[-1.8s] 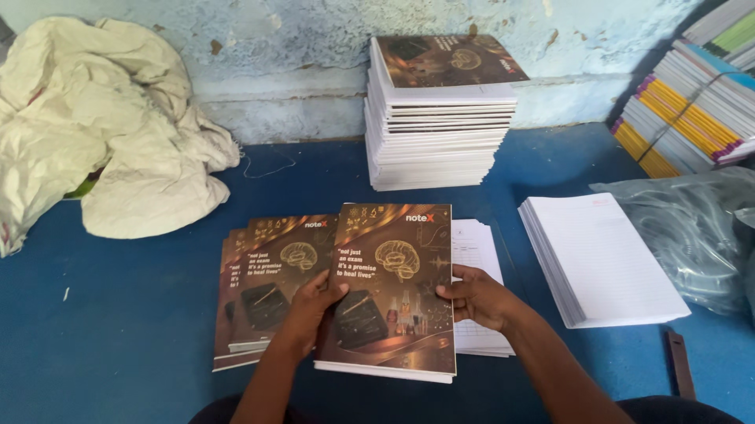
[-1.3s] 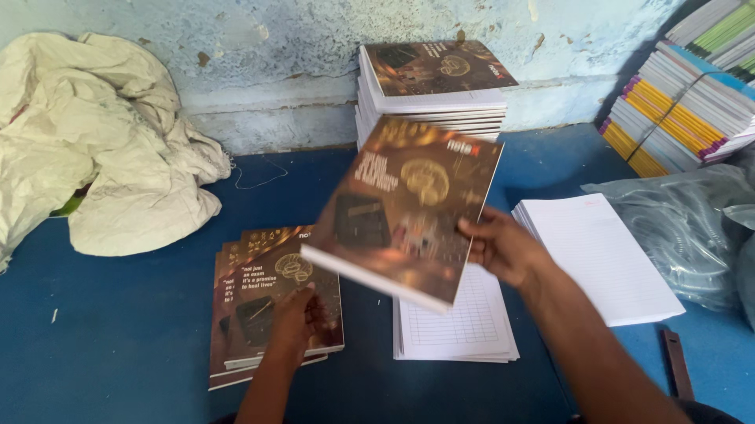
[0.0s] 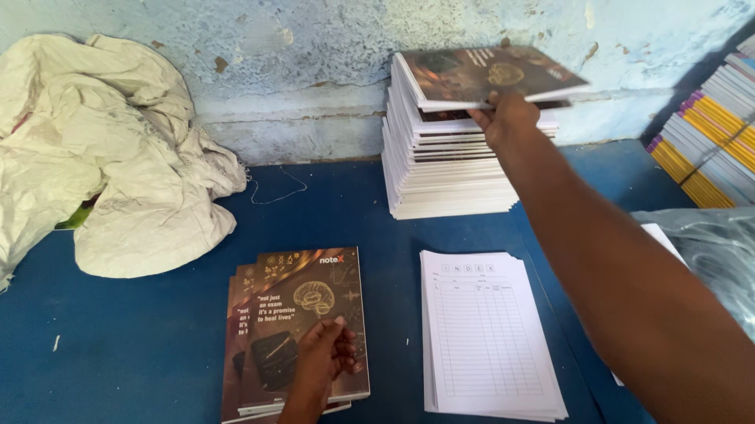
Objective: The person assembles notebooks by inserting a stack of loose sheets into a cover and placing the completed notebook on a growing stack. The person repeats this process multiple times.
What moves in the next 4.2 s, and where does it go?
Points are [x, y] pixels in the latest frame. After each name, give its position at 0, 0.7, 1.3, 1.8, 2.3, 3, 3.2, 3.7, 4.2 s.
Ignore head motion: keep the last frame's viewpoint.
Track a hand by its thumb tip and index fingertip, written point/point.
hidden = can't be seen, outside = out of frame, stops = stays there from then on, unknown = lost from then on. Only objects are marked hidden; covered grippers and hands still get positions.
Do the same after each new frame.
left hand: [340, 320]/[346, 334] [342, 319]/[349, 334] [341, 318]/[344, 336] [341, 317]/[348, 333] [356, 335]/[359, 338] [376, 341]/[377, 335] stops
right hand: [497, 94]/[493, 92] [479, 115]/[489, 131] [512, 103]/[508, 143] [531, 199]/[532, 233] [528, 285]/[534, 313] [662, 311]/[680, 309] [673, 320]/[702, 317] [676, 313]/[705, 306] [699, 295]/[708, 293]

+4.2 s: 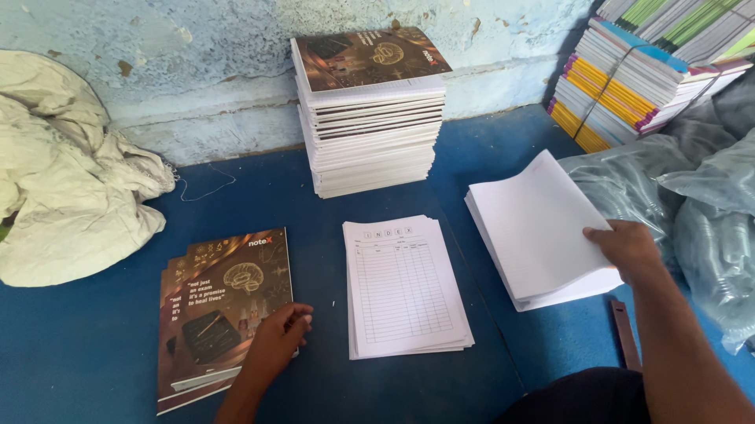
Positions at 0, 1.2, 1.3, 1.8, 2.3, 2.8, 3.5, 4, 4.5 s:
bundle of white ruled sheets: [543, 226] [442, 225] [436, 228] [395, 204] [419, 226] [429, 222] [447, 227] [469, 217] [467, 219]
left hand: [308, 318]/[311, 312] [423, 227]/[422, 229] [433, 212]/[418, 218] [412, 219]/[405, 223] [407, 225]/[406, 223] [384, 224]/[396, 211] [353, 262]/[368, 261] [426, 353]/[415, 318] [417, 350]/[416, 331]
right hand: [587, 231]/[597, 229] [475, 237]/[477, 229] [467, 239]/[468, 232] [427, 267]/[431, 245] [442, 239]/[444, 249] [451, 244]/[455, 231] [470, 233]/[471, 216] [489, 224]/[496, 207] [487, 224]/[490, 207]

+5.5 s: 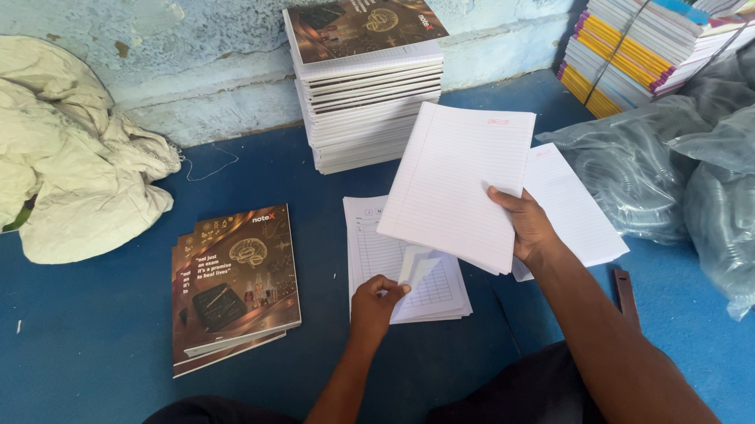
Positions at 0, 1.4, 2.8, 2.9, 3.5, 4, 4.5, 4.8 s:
bundle of white ruled sheets: [459, 185] [430, 227] [409, 232] stops
printed index sheet: [403, 261] [351, 232] [377, 240] [376, 240] [373, 242] [371, 245] stops
left hand: [409, 287]/[401, 294] [338, 258]/[354, 255] [346, 235]/[358, 233] [346, 233]/[358, 232] [344, 230]/[358, 229] [349, 227]/[362, 229] [369, 244]/[371, 241] [373, 238]/[375, 230]
right hand: [487, 193]/[496, 179] [449, 227]/[456, 218] [436, 231]/[431, 215] [438, 232]/[431, 216] [437, 234]/[430, 214] [436, 234]/[428, 218] [433, 234]/[420, 233] [434, 226]/[423, 228]

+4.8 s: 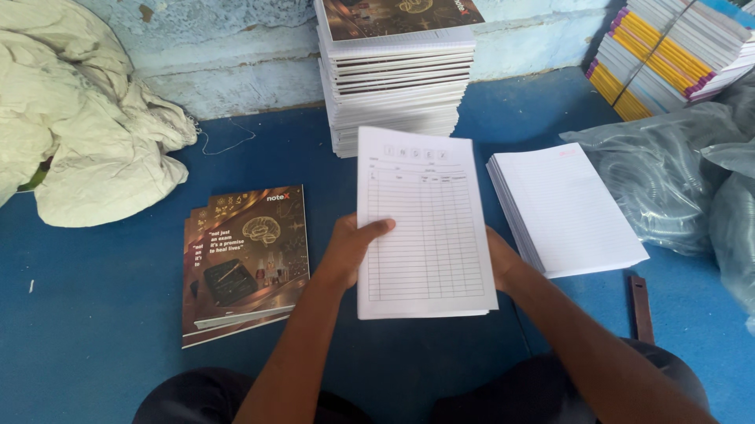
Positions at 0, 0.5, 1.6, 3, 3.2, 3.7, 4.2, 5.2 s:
bundle of white ruled sheets: [423, 223] [432, 211] [424, 217] [439, 216] [436, 214] [402, 207] [384, 213] [349, 229]
printed index sheet: [423, 223] [432, 211] [424, 217] [439, 216] [436, 214] [402, 207] [384, 213] [349, 229]
brown noteX notebook cover: [252, 252] [252, 252] [252, 252] [254, 228] [257, 234] [257, 237] [263, 242] [261, 246]
left hand: [392, 224]/[393, 217] [397, 215]/[399, 207] [300, 246]/[299, 244] [285, 267]/[275, 268] [295, 274]/[276, 275] [302, 282]/[277, 277] [305, 292]/[298, 274] [270, 273]/[235, 265]
right hand: [453, 217]/[440, 220] [494, 192]/[457, 200] [453, 230]/[449, 216] [467, 230]/[466, 216] [464, 226]/[465, 214] [421, 219]/[426, 205] [395, 224]/[399, 211] [364, 239]/[368, 225]

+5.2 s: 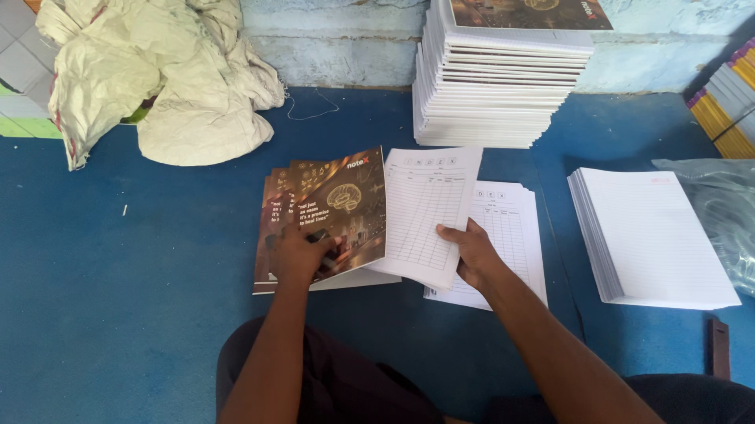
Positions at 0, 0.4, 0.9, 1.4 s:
bundle of white ruled sheets: [422, 216] [418, 214] [405, 210] [404, 220]
printed index sheet: [422, 216] [425, 213] [453, 200] hidden
brown noteX notebook cover: [337, 216] [352, 207] [383, 209] [402, 219]
left hand: [339, 243]/[307, 229] [343, 227]/[312, 221] [332, 220]/[336, 217] [346, 222]/[353, 213]

